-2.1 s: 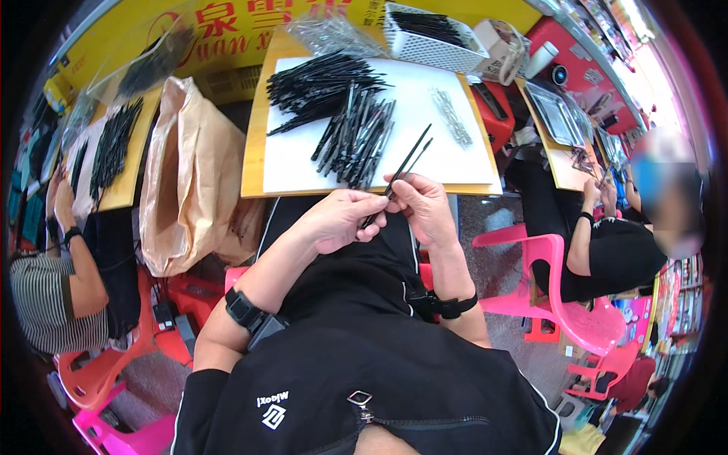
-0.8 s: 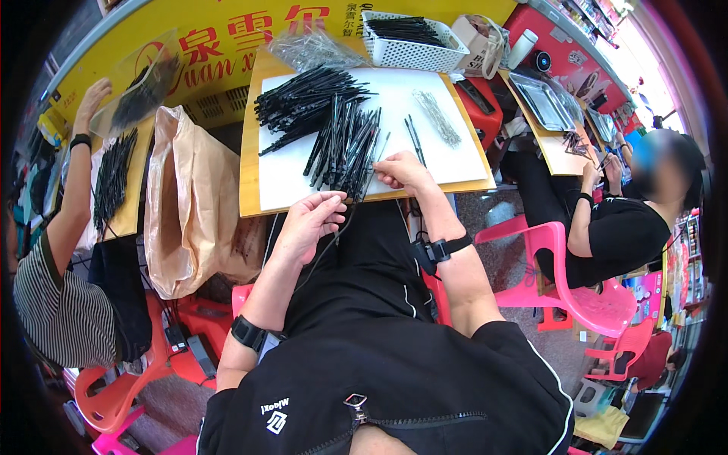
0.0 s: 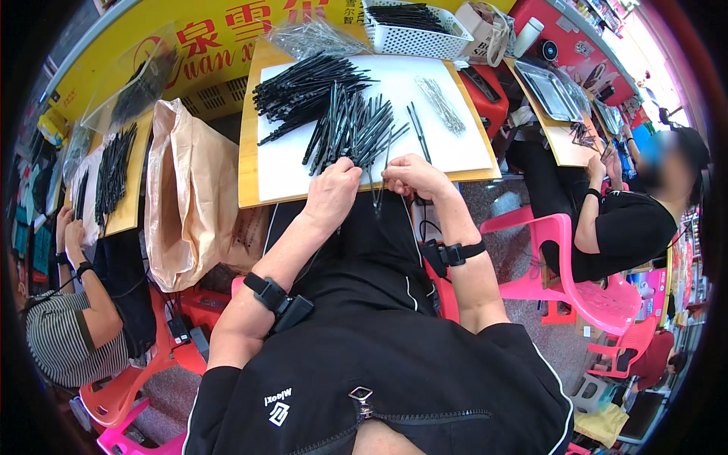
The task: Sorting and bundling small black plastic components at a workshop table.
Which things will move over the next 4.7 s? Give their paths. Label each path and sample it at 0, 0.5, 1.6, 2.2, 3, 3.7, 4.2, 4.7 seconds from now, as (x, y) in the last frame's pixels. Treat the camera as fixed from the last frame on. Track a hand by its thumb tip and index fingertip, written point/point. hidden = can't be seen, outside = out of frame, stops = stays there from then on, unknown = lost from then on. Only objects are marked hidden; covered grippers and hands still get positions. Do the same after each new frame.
black hinged folding rib: (370, 182) (381, 204) (368, 152) (364, 160) (360, 171) (347, 182) (341, 182) (354, 196)
thin silver metal wire: (384, 166) (403, 194) hidden hidden hidden (379, 163) (381, 171) (383, 180)
left hand: (356, 177)/(356, 175) (349, 177)/(348, 173) (344, 170)/(350, 168) (346, 178)/(338, 170) (350, 189)/(343, 187) (339, 163)/(348, 165) (329, 159)/(339, 160) (342, 173)/(361, 172)
right hand: (383, 173)/(388, 181) (413, 209)/(423, 215) (375, 164)/(377, 153) (370, 174)/(369, 167) (368, 185)/(369, 184) (384, 155)/(382, 156) (369, 195)/(363, 185) (400, 155)/(395, 155)

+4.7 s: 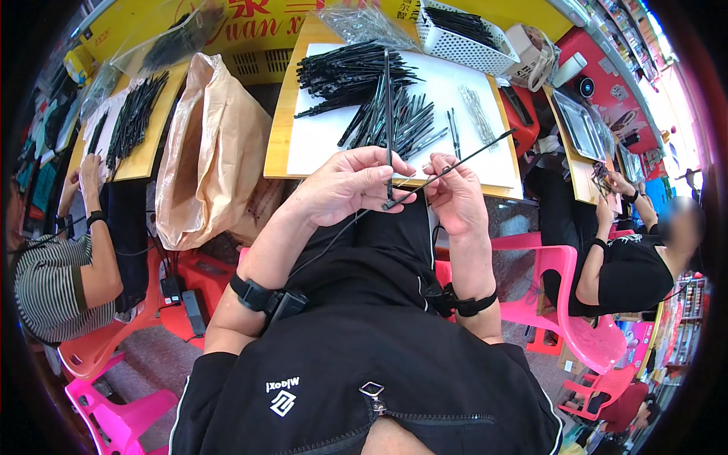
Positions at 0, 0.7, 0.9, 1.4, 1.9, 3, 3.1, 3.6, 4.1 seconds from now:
black hinged folding rib: (392, 188) (398, 193) (398, 193) (399, 186) (390, 184) (403, 175) (405, 175) (408, 173) (413, 173)
left hand: (387, 162)/(404, 165) (390, 173)/(407, 173) (391, 176)/(406, 177) (390, 172)/(404, 174) (387, 178)/(390, 177) (406, 180)/(401, 183) (406, 176)/(397, 185) (412, 177)/(392, 191) (413, 174)/(395, 193)
right hand: (441, 158)/(435, 157) (426, 161)/(422, 163) (426, 162)/(422, 163) (438, 158)/(435, 156) (426, 179)/(418, 171) (428, 170)/(426, 162) (428, 170)/(426, 162) (430, 170)/(426, 169) (433, 164)/(426, 161)

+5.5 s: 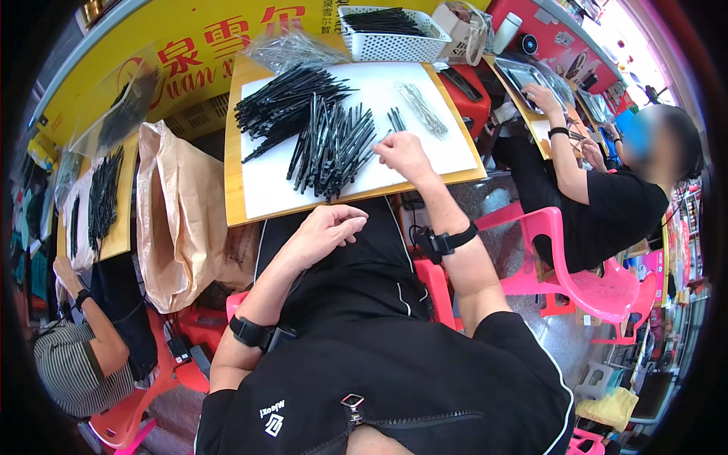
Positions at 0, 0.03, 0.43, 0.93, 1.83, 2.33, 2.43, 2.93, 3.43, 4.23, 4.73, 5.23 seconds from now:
black hinged folding rib: hidden hidden (345, 144) (361, 144) (325, 154) (345, 161) (342, 170) (342, 161) (343, 167) (325, 182) (328, 190) (331, 192)
thin silver metal wire: (379, 144) (376, 147) (367, 156) (355, 168) hidden hidden hidden hidden hidden hidden (346, 187) (373, 189)
left hand: (361, 220)/(363, 218) (359, 219)/(362, 218) (343, 212)/(348, 209) (330, 182)/(336, 180) (320, 156)/(324, 150) (321, 169)/(326, 164) (322, 174)/(325, 171) (326, 182)/(321, 172) (323, 190)/(324, 181) (331, 181)/(328, 178) (311, 172)/(326, 172) (313, 174)/(329, 176)
right hand: (375, 147)/(381, 155) (371, 147)/(378, 155) (333, 155)/(347, 142) (362, 155)/(365, 150) (327, 175)/(325, 172) (339, 169)/(338, 159) (336, 180)/(333, 164) (342, 175)/(344, 171) (339, 187)/(340, 180) (347, 175)/(346, 173) (354, 182)/(352, 176) (406, 149)/(409, 146)

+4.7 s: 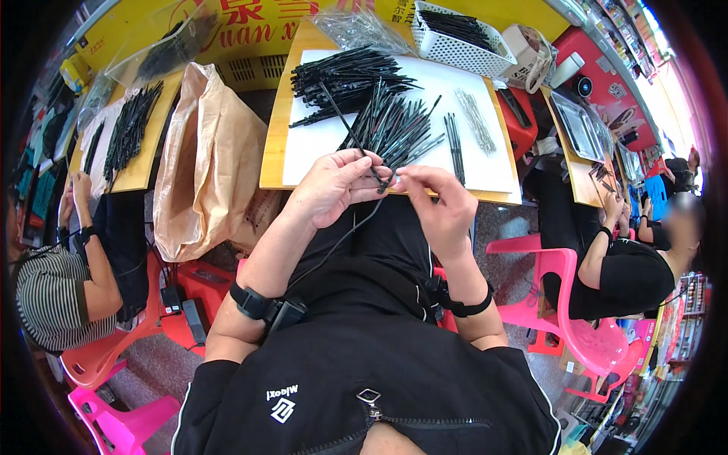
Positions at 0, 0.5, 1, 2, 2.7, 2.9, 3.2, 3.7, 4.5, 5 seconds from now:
black hinged folding rib: (379, 176) (383, 180) (393, 195) (394, 200) (393, 197) (395, 199) (392, 201) (395, 202) (401, 187) (407, 191)
thin silver metal wire: (400, 179) (425, 187) (408, 190) (408, 190) (410, 187) (409, 185) (408, 180) (414, 196) (416, 187) (426, 186)
left hand: (364, 154)/(378, 158) (370, 156)/(385, 163) (386, 175)/(402, 181) (389, 183)/(402, 189) (390, 190)/(400, 194) (391, 195)/(400, 197) (387, 191)/(398, 194) (393, 197)/(397, 200) (394, 196)/(399, 190) (407, 189)/(406, 193)
right hand: (410, 176)/(410, 169) (465, 157)/(468, 155) (425, 164)/(425, 165) (422, 165)/(420, 165) (422, 167)/(421, 166) (419, 167)/(418, 167) (421, 166)/(421, 164) (430, 172)/(431, 167) (429, 185)/(422, 174) (432, 179)/(430, 170)

